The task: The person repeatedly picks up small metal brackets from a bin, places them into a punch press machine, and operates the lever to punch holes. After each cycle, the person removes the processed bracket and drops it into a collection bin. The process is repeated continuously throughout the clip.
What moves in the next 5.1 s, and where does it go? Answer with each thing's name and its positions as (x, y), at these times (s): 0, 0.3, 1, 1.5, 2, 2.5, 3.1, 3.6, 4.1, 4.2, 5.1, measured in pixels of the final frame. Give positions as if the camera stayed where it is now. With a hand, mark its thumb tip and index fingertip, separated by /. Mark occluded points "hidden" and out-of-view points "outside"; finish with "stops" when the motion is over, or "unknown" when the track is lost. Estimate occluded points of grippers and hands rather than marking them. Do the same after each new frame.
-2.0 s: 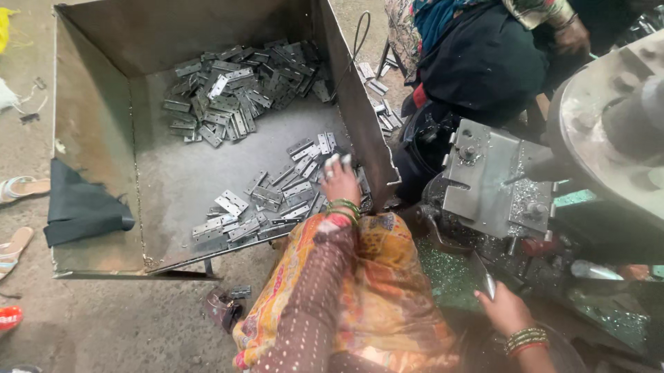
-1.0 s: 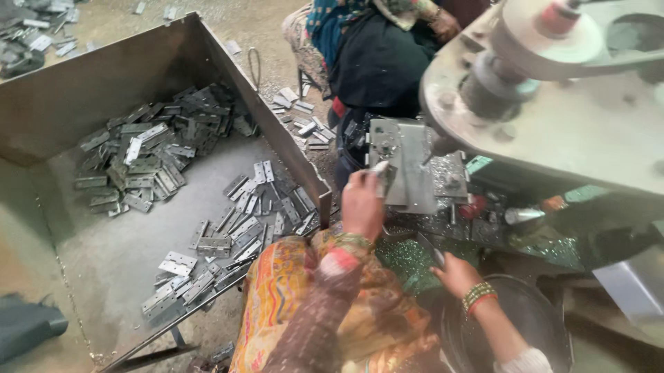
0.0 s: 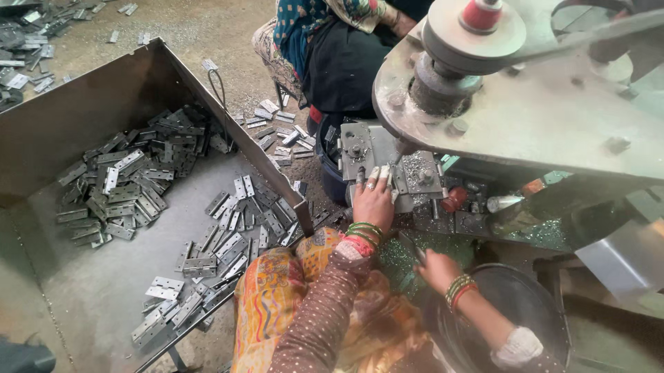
metal lever handle: (416, 252) (416, 263) (420, 256) (420, 266) (415, 249) (415, 250) (417, 260) (414, 268) (410, 266) (414, 258) (430, 246)
small steel hinge bracket: (382, 176) (382, 176) (382, 161) (379, 156) (389, 195) (381, 184) (384, 168) (381, 168) (380, 158) (382, 156) hidden
left hand: (388, 198)/(387, 186) (391, 196)/(388, 187) (388, 180)/(386, 174) (387, 174)/(385, 170) (399, 212)/(398, 197) (389, 204)/(390, 187) (394, 189)/(386, 173) (392, 193)/(385, 185) (388, 180)/(384, 174) (386, 184)/(383, 177) (370, 182)/(365, 163)
right hand: (418, 270)/(428, 264) (413, 275)/(425, 277) (418, 270)/(429, 268) (412, 271)/(423, 276) (415, 262)/(430, 255) (414, 265)/(427, 257) (413, 268)/(422, 269) (412, 271)/(422, 268) (409, 269)/(418, 263) (409, 266)/(418, 261) (425, 259)/(442, 252)

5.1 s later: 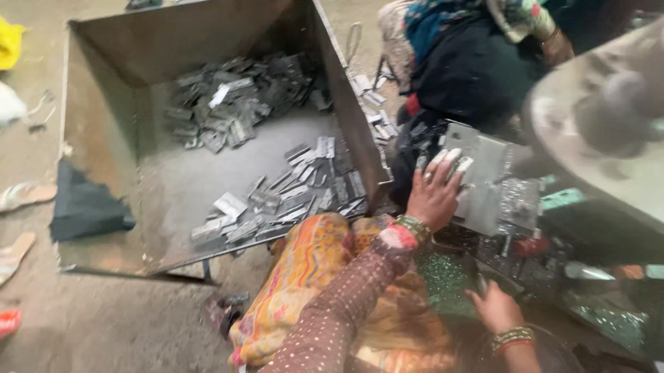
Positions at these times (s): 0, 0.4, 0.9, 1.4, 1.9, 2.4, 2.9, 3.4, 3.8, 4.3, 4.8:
metal lever handle: (479, 281) (482, 281) (482, 279) (482, 276) (468, 277) (467, 279) (465, 280) (463, 278) (457, 282) (458, 280) (466, 273)
small steel hinge bracket: hidden hidden hidden (256, 213) (349, 196) (455, 198) (471, 195) (473, 192) (469, 188) (473, 176) (479, 187)
left hand: (453, 193)/(456, 173) (318, 183)/(311, 168) (258, 209)/(244, 191) (256, 216)/(252, 202) (338, 203)/(346, 185) (453, 210)/(450, 187) (472, 221)/(467, 208) (471, 214)/(467, 202) (468, 206)/(467, 195) (475, 201)/(467, 195) (481, 220)/(467, 214)
right hand: (469, 292)/(489, 293) (474, 293)/(492, 294) (474, 295)/(491, 296) (472, 290)/(491, 292) (462, 292)/(476, 292) (461, 293)/(476, 291) (459, 297)/(474, 290) (456, 295)/(470, 293) (455, 297)/(466, 296) (452, 295)/(464, 296) (458, 292)/(474, 292)

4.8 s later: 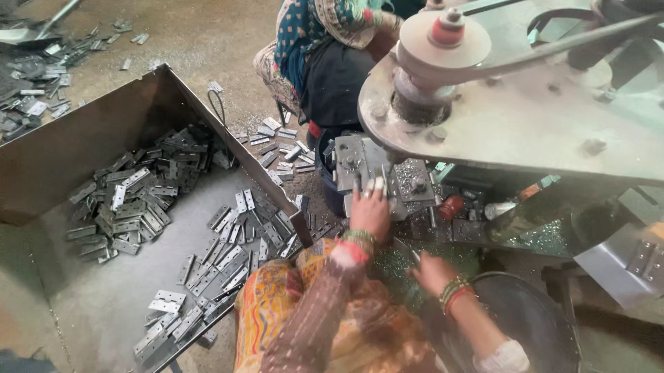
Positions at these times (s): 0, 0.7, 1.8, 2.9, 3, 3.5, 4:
metal lever handle: (412, 254) (415, 257) (416, 269) (416, 279) (418, 276) (423, 259) (427, 256)
small steel hinge bracket: (381, 178) (372, 184) (382, 182) (381, 163) (378, 169) hidden hidden
left hand: (394, 205)/(383, 204) (377, 212)/(374, 193) (385, 203)/(382, 198) (385, 188)/(382, 185) (388, 189)/(386, 186) (237, 254)/(226, 245) (209, 277)/(200, 256)
right hand: (412, 274)/(426, 268) (414, 272)/(428, 264) (414, 284)/(425, 281) (411, 278)/(421, 272) (411, 279)/(420, 272) (417, 271)/(432, 267) (424, 272)/(438, 269)

